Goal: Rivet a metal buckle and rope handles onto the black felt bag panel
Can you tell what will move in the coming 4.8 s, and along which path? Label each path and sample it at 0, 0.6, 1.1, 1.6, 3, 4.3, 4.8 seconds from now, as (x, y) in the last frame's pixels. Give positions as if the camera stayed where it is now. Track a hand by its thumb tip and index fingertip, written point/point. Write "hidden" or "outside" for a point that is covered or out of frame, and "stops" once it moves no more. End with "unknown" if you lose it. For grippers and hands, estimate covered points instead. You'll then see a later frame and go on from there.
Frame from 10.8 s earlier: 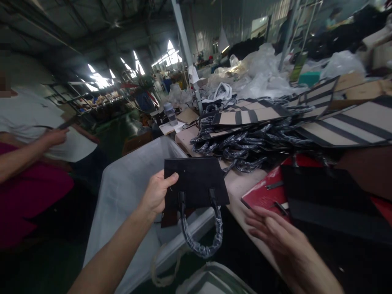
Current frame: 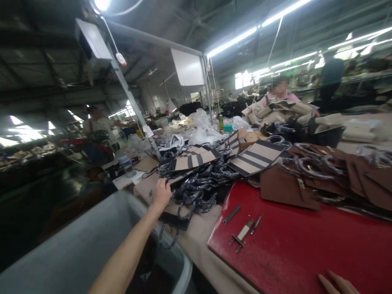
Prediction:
black felt bag panel with metal buckle: (193, 162) (192, 161) (210, 142) (331, 240) (322, 255) stops
metal pronged punch tool: (243, 234) (243, 234) (243, 234) (243, 234) (243, 234) (246, 226) (243, 225)
left hand: (169, 184)/(168, 180) (172, 171)/(173, 165) (185, 149)/(179, 155) (292, 271)/outside outside (243, 239)/(237, 237) (252, 235)/(246, 231)

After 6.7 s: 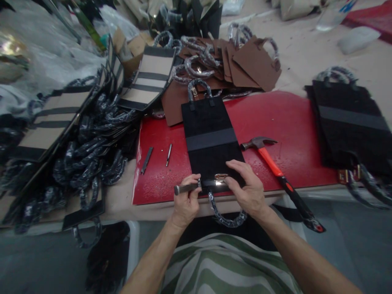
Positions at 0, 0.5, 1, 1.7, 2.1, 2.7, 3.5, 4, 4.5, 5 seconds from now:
metal pronged punch tool: (187, 188) (190, 185) (188, 183) (187, 188) (188, 189) (191, 185) (191, 185) (187, 187) (184, 197) (191, 188)
claw hammer with orange handle: (274, 167) (275, 168) (274, 172) (272, 178) (272, 176) (270, 174) (272, 176) (272, 177) (276, 174) (275, 174)
right hand: (229, 177)/(226, 165) (272, 176)/(274, 166) unknown

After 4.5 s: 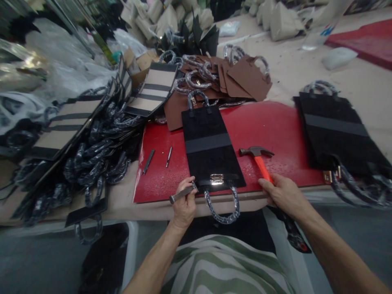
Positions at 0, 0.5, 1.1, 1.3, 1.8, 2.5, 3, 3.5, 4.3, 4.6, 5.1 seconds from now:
metal pronged punch tool: (182, 194) (188, 185) (187, 185) (189, 183) (191, 179) (195, 176) (199, 175) (198, 178) (182, 178) (170, 175) (200, 172)
claw hammer with orange handle: (266, 174) (265, 174) (265, 175) (266, 175) (266, 177) (302, 146) (346, 149) (250, 179) (264, 166) stops
left hand: (193, 189)/(194, 186) (195, 185)/(197, 182) (195, 185)/(197, 181) (196, 184)/(198, 180) (196, 183)/(199, 179) (198, 183)/(202, 178) (199, 183)/(203, 181) (199, 184)/(203, 181) (192, 181)/(194, 178) (180, 178)/(182, 174) (209, 177)/(211, 173)
right hand: (259, 179)/(265, 187) (259, 179)/(265, 187) (260, 179)/(265, 186) (259, 179)/(265, 187) (261, 182)/(264, 185) (292, 172)/(298, 188) (293, 181)/(288, 194) (252, 187)/(263, 195) (230, 196)/(229, 207) (225, 197)/(225, 208) (227, 200)/(228, 201)

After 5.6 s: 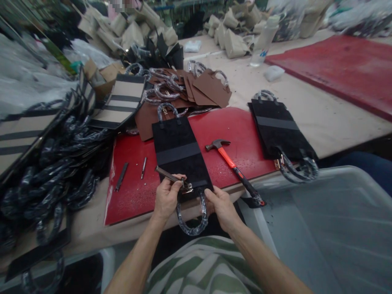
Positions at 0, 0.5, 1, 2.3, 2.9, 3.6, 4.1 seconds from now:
metal pronged punch tool: (171, 176) (177, 173) (182, 174) (191, 183) (191, 182) (197, 177) (199, 176)
claw hammer with orange handle: (230, 163) (230, 163) (230, 163) (230, 163) (230, 167) (272, 153) (329, 178)
left hand: (181, 180)/(183, 177) (188, 176)/(189, 174) (192, 179)/(194, 176) (198, 186)/(200, 182) (198, 186)/(201, 182) (200, 186)/(203, 180) (200, 186)/(203, 183)
right hand: (204, 189)/(203, 193) (200, 191)/(200, 194) (199, 191)/(199, 194) (218, 197)/(215, 198) (231, 181)/(232, 177) (261, 167)/(265, 181) (292, 191)/(284, 198)

